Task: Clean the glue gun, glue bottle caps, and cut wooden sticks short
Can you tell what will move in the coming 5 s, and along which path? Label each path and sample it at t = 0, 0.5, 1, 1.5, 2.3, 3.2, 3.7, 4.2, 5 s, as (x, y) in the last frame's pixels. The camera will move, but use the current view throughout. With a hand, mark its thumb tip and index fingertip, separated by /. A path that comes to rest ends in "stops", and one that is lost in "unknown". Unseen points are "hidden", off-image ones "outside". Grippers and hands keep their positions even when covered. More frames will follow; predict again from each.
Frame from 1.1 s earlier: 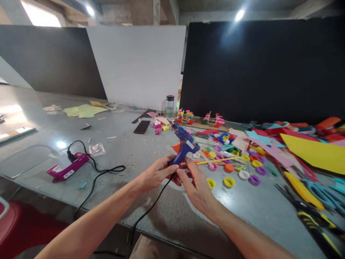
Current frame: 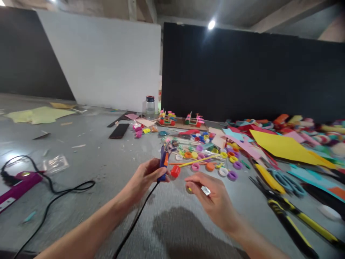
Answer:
blue hot glue gun: (164, 158) (167, 158) (170, 159) (171, 160) (159, 150) (157, 149) (156, 150) (152, 148) (149, 151)
left hand: (170, 167)/(169, 170) (171, 171)/(169, 171) (173, 173)/(169, 172) (176, 176)/(169, 174) (166, 165)/(160, 159) (167, 163)/(159, 159) (163, 163)/(158, 160) (160, 160)/(156, 156) (157, 161)/(154, 160)
right hand: (189, 183)/(186, 187) (188, 189)/(186, 193) (197, 183)/(194, 183) (198, 182)/(195, 181) (250, 160)/(249, 159) (249, 147)/(252, 143) (218, 143)/(218, 138) (212, 143)/(211, 139) (202, 142)/(202, 138)

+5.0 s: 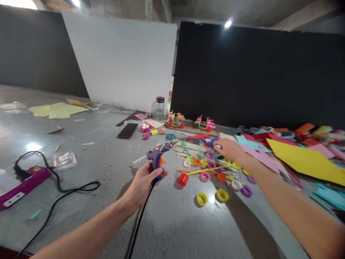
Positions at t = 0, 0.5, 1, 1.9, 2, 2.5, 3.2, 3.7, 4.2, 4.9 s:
blue hot glue gun: (156, 155) (161, 152) (159, 152) (157, 152) (157, 152) (173, 163) (189, 176) (185, 170) (189, 178) (194, 186)
light blue paper scrap: (247, 142) (247, 142) (247, 142) (253, 131) (264, 131) (228, 147) (221, 187) (225, 191) (228, 197) (221, 186)
right hand: (212, 148)/(212, 144) (281, 166)/(283, 161) (257, 158)/(259, 154) (250, 134)/(254, 133) (258, 131)/(263, 129) (241, 162)/(236, 158) (234, 195)/(224, 186) (232, 189)/(227, 183) (241, 199)/(230, 185) (227, 193)/(225, 185)

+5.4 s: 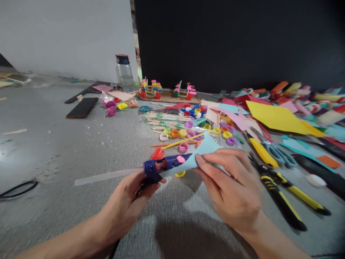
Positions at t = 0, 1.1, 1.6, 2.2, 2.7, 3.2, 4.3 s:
blue hot glue gun: (164, 166) (166, 165) (165, 165) (165, 165) (169, 171) (164, 178) (169, 170)
light blue paper scrap: (198, 155) (189, 146) (188, 143) (194, 170) (221, 165) (182, 158) (212, 149)
right hand: (200, 164)/(196, 161) (199, 166)/(199, 161) (207, 163)/(196, 154) (218, 160)/(212, 161) (258, 151)/(257, 152) (193, 194)/(188, 195) (220, 160)/(224, 160)

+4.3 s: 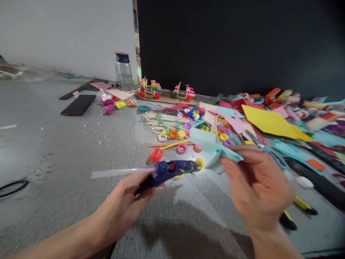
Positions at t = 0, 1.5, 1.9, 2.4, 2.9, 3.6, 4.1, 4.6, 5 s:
blue hot glue gun: (168, 170) (169, 169) (166, 170) (166, 169) (164, 164) (162, 158) (162, 161) stops
light blue paper scrap: (212, 150) (192, 161) (184, 161) (190, 165) (206, 160) (205, 162) (193, 161) (194, 162) (208, 156)
left hand: (157, 186)/(163, 182) (161, 186)/(167, 184) (159, 187)/(166, 190) (162, 185)/(166, 186) (158, 183)/(162, 179) (160, 176)/(162, 172) (161, 179)/(164, 179) (159, 183)/(163, 181) (159, 181)/(161, 179)
right hand: (220, 161)/(224, 160) (202, 169)/(202, 171) (191, 171)/(188, 171) (197, 171)/(196, 176) (208, 164)/(208, 167) (212, 168)/(207, 157) (198, 168)/(198, 159) (202, 166)/(200, 169) (218, 158)/(216, 161)

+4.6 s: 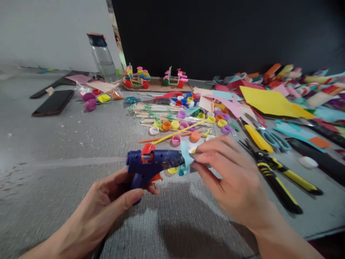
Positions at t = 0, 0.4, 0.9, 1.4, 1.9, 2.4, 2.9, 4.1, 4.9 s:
blue hot glue gun: (152, 163) (152, 160) (145, 156) (147, 157) (145, 157) (151, 160) (150, 160) (156, 164) (155, 158)
light blue paper scrap: (187, 158) (203, 150) (212, 144) (198, 152) (204, 156) (208, 153) (188, 149) (191, 156) (220, 142)
left hand: (148, 186)/(153, 183) (148, 183)/(151, 181) (145, 180)/(145, 179) (146, 180)/(148, 178) (146, 181)/(148, 179) (149, 184)/(152, 180) (148, 183)/(151, 182) (151, 189)/(155, 186) (147, 180)/(153, 180)
right hand: (197, 162)/(195, 166) (215, 151)/(212, 155) (221, 151)/(221, 147) (208, 157)/(204, 159) (210, 156)/(212, 158) (224, 148)/(223, 144) (196, 167)/(191, 154) (197, 163)/(196, 165) (228, 138)/(231, 137)

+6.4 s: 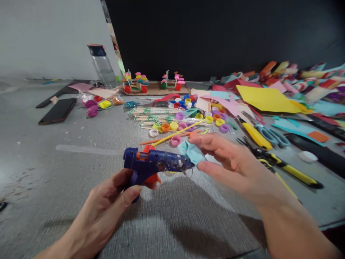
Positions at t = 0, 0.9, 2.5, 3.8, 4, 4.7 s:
blue hot glue gun: (151, 162) (153, 161) (154, 162) (149, 160) (149, 159) (143, 154)
light blue paper scrap: (191, 152) (194, 157) (191, 159) (188, 154) (190, 158) (195, 158)
left hand: (143, 183)/(146, 177) (144, 183)/(151, 181) (148, 182)/(150, 181) (143, 178)/(142, 174) (144, 178)/(141, 175) (142, 177)/(140, 172)
right hand: (199, 164)/(190, 143) (191, 165)/(190, 150) (197, 165)/(190, 161) (197, 170)/(194, 181) (199, 177)/(192, 188) (205, 150)/(200, 147)

